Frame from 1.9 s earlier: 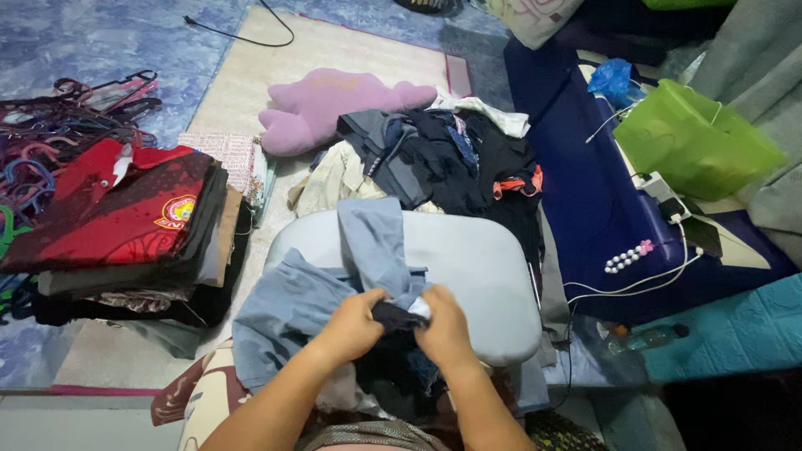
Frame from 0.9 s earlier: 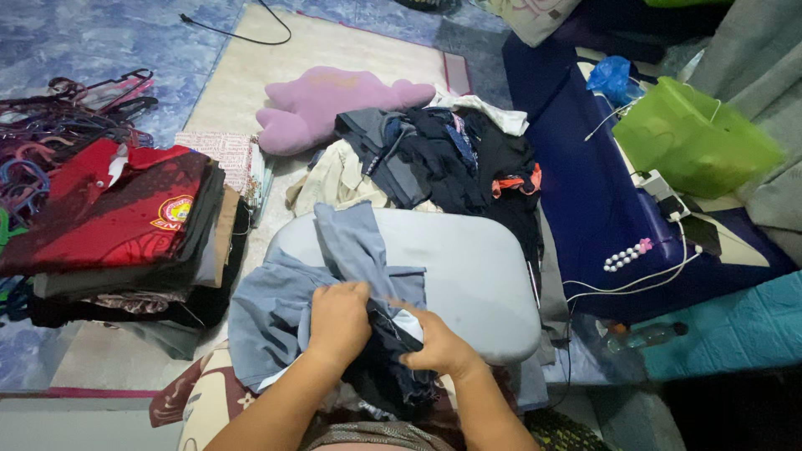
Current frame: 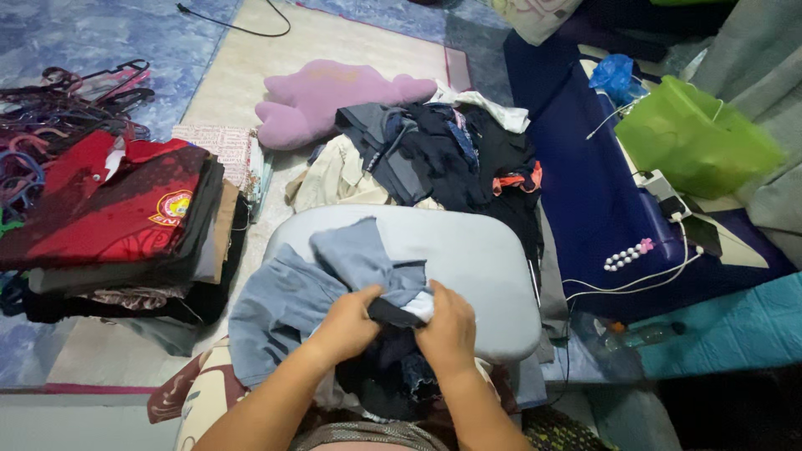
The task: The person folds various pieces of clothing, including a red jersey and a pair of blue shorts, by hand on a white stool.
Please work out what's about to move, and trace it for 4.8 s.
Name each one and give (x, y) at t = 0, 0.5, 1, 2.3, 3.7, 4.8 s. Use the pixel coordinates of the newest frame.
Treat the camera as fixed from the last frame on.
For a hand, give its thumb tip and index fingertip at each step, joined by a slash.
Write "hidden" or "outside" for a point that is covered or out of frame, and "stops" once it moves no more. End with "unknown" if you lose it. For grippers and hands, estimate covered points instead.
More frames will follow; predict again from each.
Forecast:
left hand: (377, 320)/(386, 299) (368, 310)/(364, 292) (376, 308)/(377, 282) (380, 309)/(380, 294) (381, 312)/(380, 291) (383, 293)/(390, 286)
right hand: (414, 308)/(431, 281) (405, 326)/(420, 290) (404, 314)/(422, 297) (409, 311)/(410, 282) (393, 331)/(396, 307) (408, 318)/(394, 308)

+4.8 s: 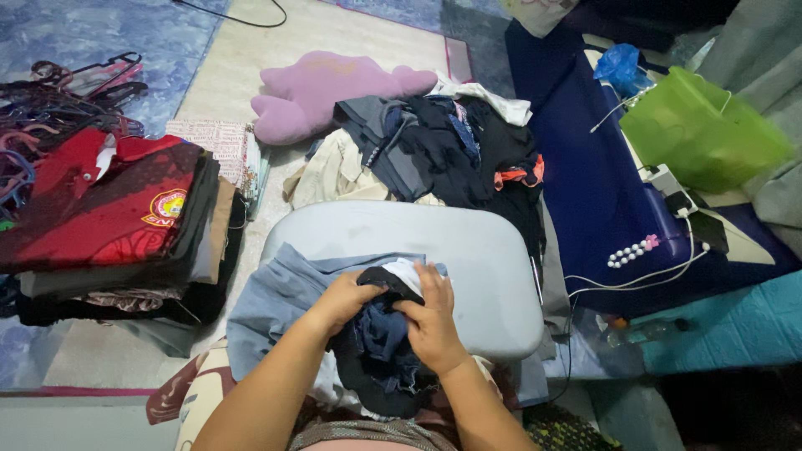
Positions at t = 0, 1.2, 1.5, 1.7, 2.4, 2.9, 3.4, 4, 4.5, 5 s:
light blue garment with navy, black and white parts: (348, 323) (352, 324) (350, 324) (348, 325) (353, 322) (354, 319) (356, 315) (391, 302) (412, 302) (422, 280)
left hand: (383, 291)/(390, 283) (390, 278)/(361, 272) (397, 327)/(403, 307) (400, 331)/(395, 313) (392, 285)/(387, 284) (411, 320)/(405, 299) (388, 305)/(382, 286) (342, 290)/(351, 260) (323, 276)/(325, 272) (408, 284)/(384, 219)
right hand: (408, 316)/(395, 307) (410, 311)/(411, 296) (421, 293)/(423, 283) (430, 285)/(431, 279) (436, 277)/(440, 287) (431, 280)/(438, 269) (471, 254)/(498, 223) (497, 263)/(521, 260) (455, 295)/(443, 249) (410, 237)/(411, 232)

